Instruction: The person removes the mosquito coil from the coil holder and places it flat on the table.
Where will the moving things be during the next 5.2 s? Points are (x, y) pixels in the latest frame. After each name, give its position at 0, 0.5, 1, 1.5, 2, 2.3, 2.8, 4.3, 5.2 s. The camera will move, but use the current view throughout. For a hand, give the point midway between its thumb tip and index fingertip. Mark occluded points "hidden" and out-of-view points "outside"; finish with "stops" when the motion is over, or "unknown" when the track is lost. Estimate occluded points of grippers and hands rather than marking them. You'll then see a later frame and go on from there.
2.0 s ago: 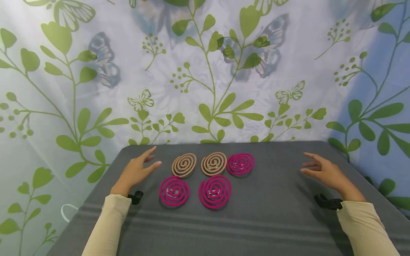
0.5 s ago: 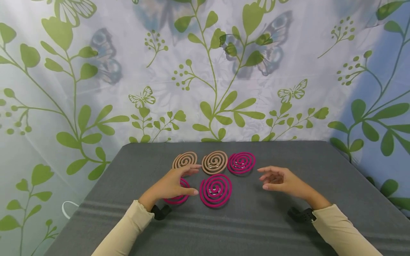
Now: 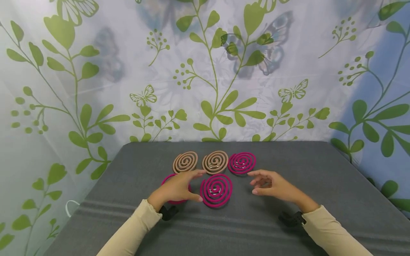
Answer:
pink mosquito coil: (216, 191) (216, 191) (216, 191) (215, 189) (215, 188) (215, 186) (217, 182) (243, 164) (264, 160)
left hand: (207, 186) (206, 188) (206, 186) (205, 188) (204, 188) (204, 185) (206, 179) (233, 163) (255, 161)
right hand: (254, 184) (242, 184) (231, 180) (230, 185) (231, 185) (231, 185) (234, 180) (261, 163) (279, 159)

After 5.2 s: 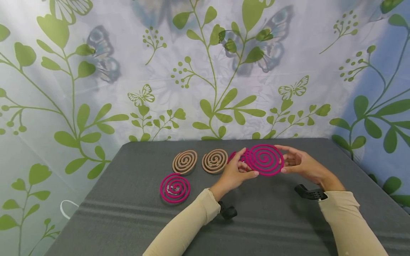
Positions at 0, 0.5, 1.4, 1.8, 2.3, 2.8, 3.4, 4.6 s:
pink mosquito coil: (265, 160) (273, 159) (282, 161) (282, 165) (279, 166) (275, 166) stops
left hand: (255, 160) (264, 160) (273, 162) (273, 167) (271, 170) (270, 172) (271, 171) (275, 158)
right hand: (279, 158) (288, 158) (298, 163) (299, 166) (296, 166) (293, 168) (293, 168) (290, 153)

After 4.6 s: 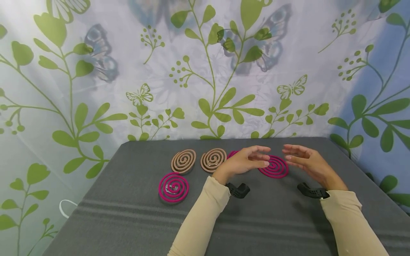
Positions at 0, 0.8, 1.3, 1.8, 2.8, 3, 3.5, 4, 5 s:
left hand: (273, 158) (252, 152) (221, 156) (197, 163) (166, 172) (164, 176) (166, 181) (166, 184) (166, 186)
right hand: (288, 152) (274, 151) (261, 155) (246, 163) (222, 176) (218, 176) (210, 178) (201, 180) (189, 187)

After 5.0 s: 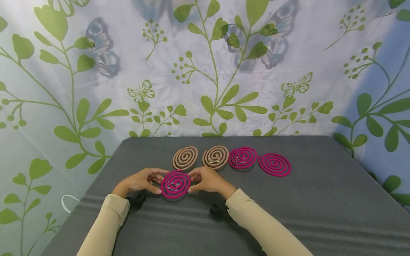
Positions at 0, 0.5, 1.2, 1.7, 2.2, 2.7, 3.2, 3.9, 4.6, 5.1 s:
pink mosquito coil: (176, 184) (175, 184) (175, 176) (181, 170) (193, 164) (206, 167) (218, 171) (235, 172) (253, 169) (268, 167)
left hand: (168, 183) (168, 183) (167, 175) (173, 169) (183, 164) (196, 167) (209, 171) (226, 171) (244, 168) (258, 166)
right hand: (191, 185) (190, 184) (190, 175) (197, 167) (207, 164) (218, 167) (230, 171) (248, 171) (268, 168) (279, 167)

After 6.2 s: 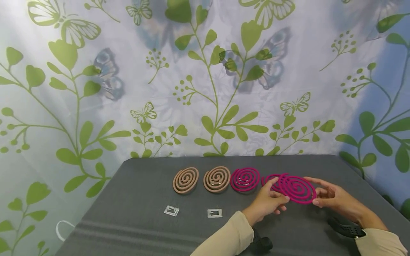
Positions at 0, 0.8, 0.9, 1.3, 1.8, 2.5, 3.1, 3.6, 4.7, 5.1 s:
pink mosquito coil: (297, 189) (312, 187) (313, 186) (313, 187) (311, 185) stops
left hand: (289, 188) (302, 186) (302, 186) (302, 186) (302, 188) (306, 188) (310, 179) (302, 167) (252, 169) (236, 167)

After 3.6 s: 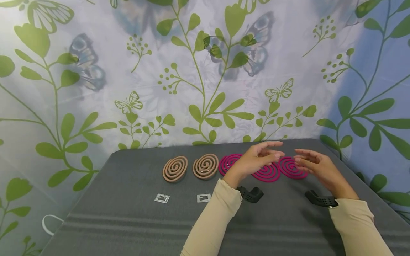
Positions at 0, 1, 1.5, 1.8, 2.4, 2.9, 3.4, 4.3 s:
pink mosquito coil: (233, 165) (233, 165) (233, 165) (233, 165) (233, 165) (231, 164) (232, 162) (235, 154)
left hand: (285, 152) (238, 156) (224, 154) (221, 159) (223, 167) (224, 167) (224, 164) (223, 154)
right hand: (297, 156) (273, 161) (259, 163) (251, 162) (246, 164) (246, 165) (247, 161) (251, 152)

